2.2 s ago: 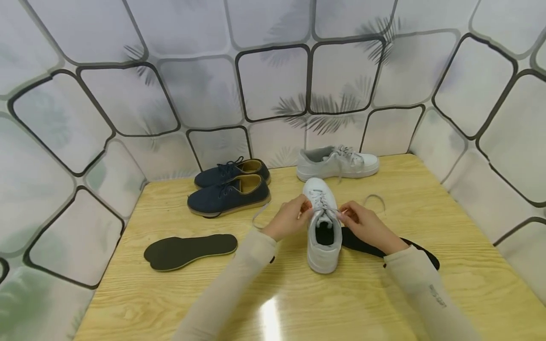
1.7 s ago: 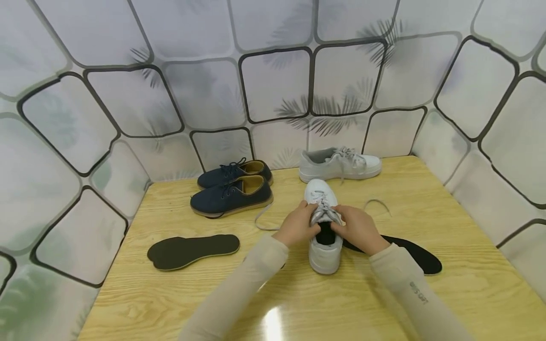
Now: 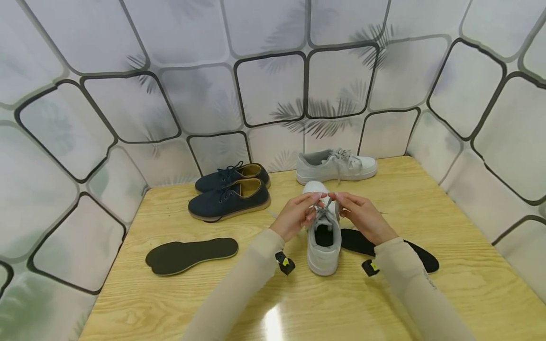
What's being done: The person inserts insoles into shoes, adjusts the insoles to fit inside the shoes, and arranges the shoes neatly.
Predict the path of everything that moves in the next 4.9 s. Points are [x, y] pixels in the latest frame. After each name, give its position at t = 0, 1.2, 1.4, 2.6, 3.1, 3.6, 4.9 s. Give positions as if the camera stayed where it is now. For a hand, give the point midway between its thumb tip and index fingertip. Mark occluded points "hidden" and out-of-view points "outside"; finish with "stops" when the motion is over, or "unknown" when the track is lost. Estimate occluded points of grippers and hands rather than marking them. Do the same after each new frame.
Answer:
left hand: [322, 196] [323, 196] [326, 196] [324, 204] [307, 206] [296, 212] [300, 205]
right hand: [334, 196] [334, 194] [329, 199] [331, 198] [347, 195] [354, 193] [362, 193]

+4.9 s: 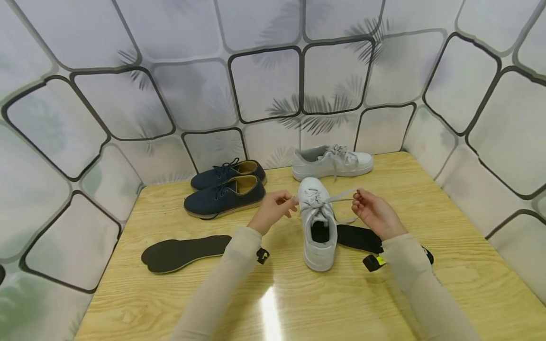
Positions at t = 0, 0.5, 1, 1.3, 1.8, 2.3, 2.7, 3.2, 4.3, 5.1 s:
left hand: [296, 202] [292, 197] [288, 199] [290, 191] [285, 200] [286, 198] [310, 185] [327, 197] [322, 193] [320, 196]
right hand: [358, 190] [357, 190] [358, 191] [357, 190] [363, 191] [361, 190] [353, 182] [319, 179] [321, 197] [325, 189]

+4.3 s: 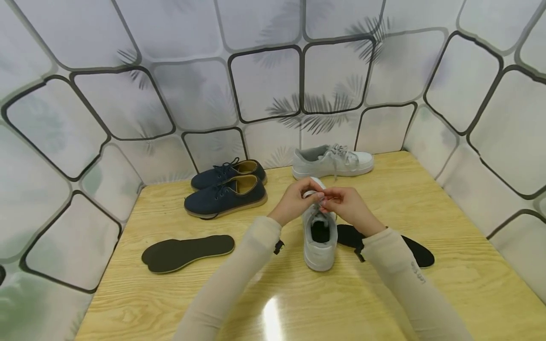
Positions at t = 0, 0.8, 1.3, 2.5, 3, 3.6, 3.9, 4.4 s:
left hand: [322, 193] [321, 196] [304, 207] [312, 221] [310, 221] [314, 206] [314, 200] [305, 211]
right hand: [321, 197] [326, 189] [344, 194] [332, 214] [321, 204] [328, 196] [327, 194] unknown

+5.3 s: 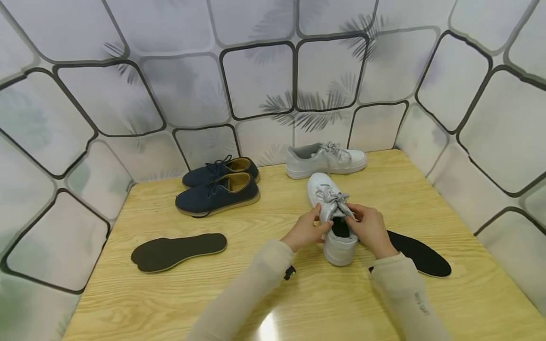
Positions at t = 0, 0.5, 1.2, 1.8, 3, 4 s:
white sneaker: [326, 161] [326, 161] [325, 163] [309, 166] [290, 176] [287, 205]
left hand: [325, 211] [297, 178] [298, 165] [286, 173] [281, 194] [288, 232]

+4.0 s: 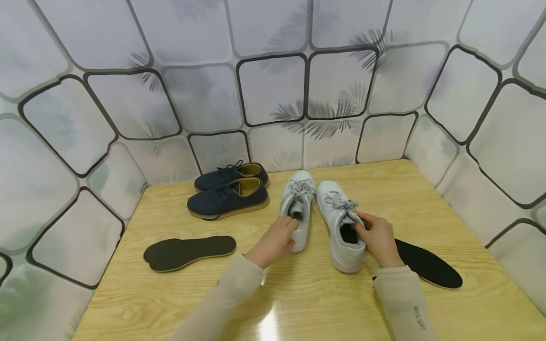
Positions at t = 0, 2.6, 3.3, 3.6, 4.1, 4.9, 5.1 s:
white sneaker: [297, 209] [303, 220] [303, 221] [304, 227] stops
black insole with white underside: [413, 259] [409, 250] [368, 198] [330, 208] [308, 207] [292, 198] [302, 202]
left hand: [297, 235] [311, 253] [316, 242] [321, 216] [303, 210] [265, 185] [256, 179]
right hand: [354, 217] [435, 250] [399, 199] [345, 211] [340, 194] [321, 213] [332, 215]

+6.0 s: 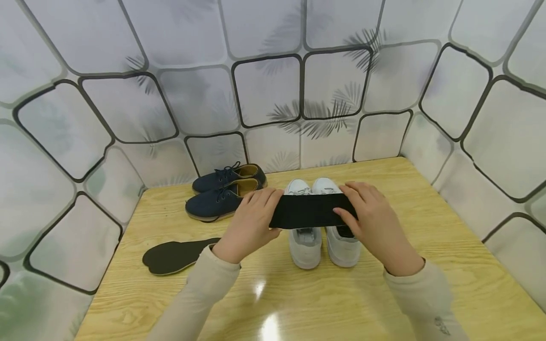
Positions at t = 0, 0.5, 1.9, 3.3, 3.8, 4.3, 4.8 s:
black insole with white underside: [307, 210] [333, 211] [348, 237] [317, 240] [310, 237] [308, 242] [308, 242]
left hand: [282, 211] [303, 204] [302, 210] stops
right hand: [332, 204] [315, 208] [330, 219] [312, 228] [305, 225] [296, 235] [308, 243]

